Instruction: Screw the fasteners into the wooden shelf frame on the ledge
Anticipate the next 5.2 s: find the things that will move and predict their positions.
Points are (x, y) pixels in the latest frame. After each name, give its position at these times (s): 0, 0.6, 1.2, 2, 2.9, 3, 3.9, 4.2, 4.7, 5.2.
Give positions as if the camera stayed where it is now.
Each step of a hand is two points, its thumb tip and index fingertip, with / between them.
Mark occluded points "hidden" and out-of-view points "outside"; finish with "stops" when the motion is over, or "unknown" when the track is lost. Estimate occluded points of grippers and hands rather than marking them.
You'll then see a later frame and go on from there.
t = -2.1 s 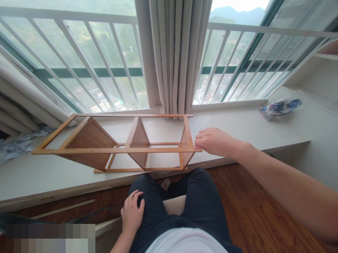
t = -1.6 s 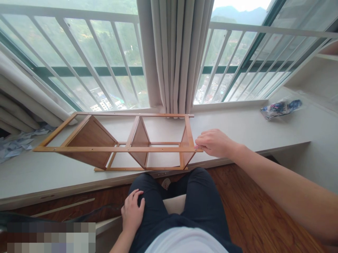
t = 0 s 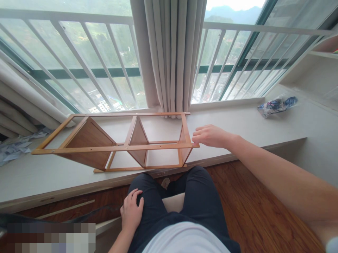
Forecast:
wooden three-tier shelf frame: (126, 142) (126, 142) (126, 142) (126, 142) (134, 140) (133, 140) (134, 145) (129, 146) stops
small metal hex key: (192, 141) (193, 142) (192, 141) (193, 141) (195, 138) (196, 138) hidden hidden (128, 144) (129, 144)
left hand: (140, 198)/(141, 193) (140, 198)/(141, 193) (140, 198)/(141, 193) (180, 175)/(177, 163) (203, 166)/(189, 150) (200, 165)/(188, 151) (141, 165)/(136, 154) (139, 166)/(137, 154) stops
right hand: (196, 140)/(198, 144) (192, 141)/(202, 143) (192, 142)/(199, 143) (192, 142)/(199, 144) (195, 137)/(200, 141) (195, 137)/(200, 140) (129, 145)/(138, 145) (129, 146)/(136, 145) (126, 146)/(137, 146) (127, 144)/(138, 146)

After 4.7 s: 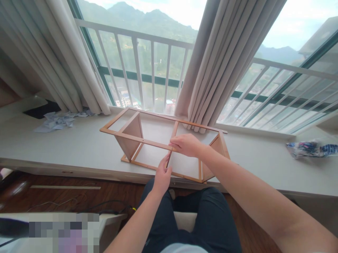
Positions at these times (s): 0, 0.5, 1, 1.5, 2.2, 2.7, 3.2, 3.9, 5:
wooden three-tier shelf frame: (168, 145) (169, 147) (172, 147) (180, 148) (207, 150) (202, 150) (200, 150) (200, 150) (215, 152)
small metal hex key: (171, 143) (171, 144) (172, 144) (180, 144) (168, 145) (159, 145) (156, 146) (157, 146) (175, 144)
left hand: (171, 167)/(169, 154) (171, 166)/(169, 154) (174, 169)/(171, 155) (185, 172)/(177, 155) (173, 172)/(174, 167) (158, 166)/(157, 156) (158, 166)/(157, 156) (162, 168)/(158, 156) (152, 150)/(156, 142)
right hand: (170, 145)/(176, 148) (171, 143)/(176, 148) (172, 142)/(176, 148) (181, 142)/(184, 148) (176, 147)/(180, 153) (157, 145)/(162, 149) (155, 145)/(163, 149) (155, 144)/(164, 149) (171, 140)/(174, 149)

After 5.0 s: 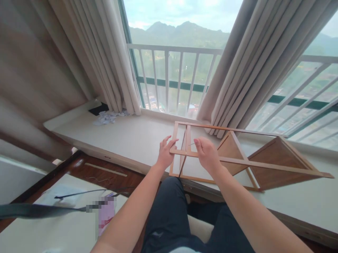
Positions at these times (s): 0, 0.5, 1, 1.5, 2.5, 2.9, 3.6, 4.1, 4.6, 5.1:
wooden three-tier shelf frame: (235, 157) (230, 160) (228, 163) (230, 162) (227, 159) (227, 159) (225, 160) (224, 160) stops
small metal hex key: (193, 144) (207, 158) (226, 174) (223, 166) (192, 142) (190, 143) (190, 141) (191, 141) hidden hidden
left hand: (171, 148)/(175, 141) (185, 157)/(188, 149) (180, 178)/(189, 166) (177, 163)/(174, 158) (190, 163)/(191, 173) (190, 163)/(192, 172) stops
right hand: (190, 139)/(192, 149) (210, 153)/(212, 161) (232, 172)/(231, 182) (227, 163)/(229, 172) (191, 140)/(196, 145) (188, 141)/(195, 145) (188, 138)/(194, 145) (189, 139)/(195, 144) (187, 134)/(195, 139) (228, 120)/(230, 125)

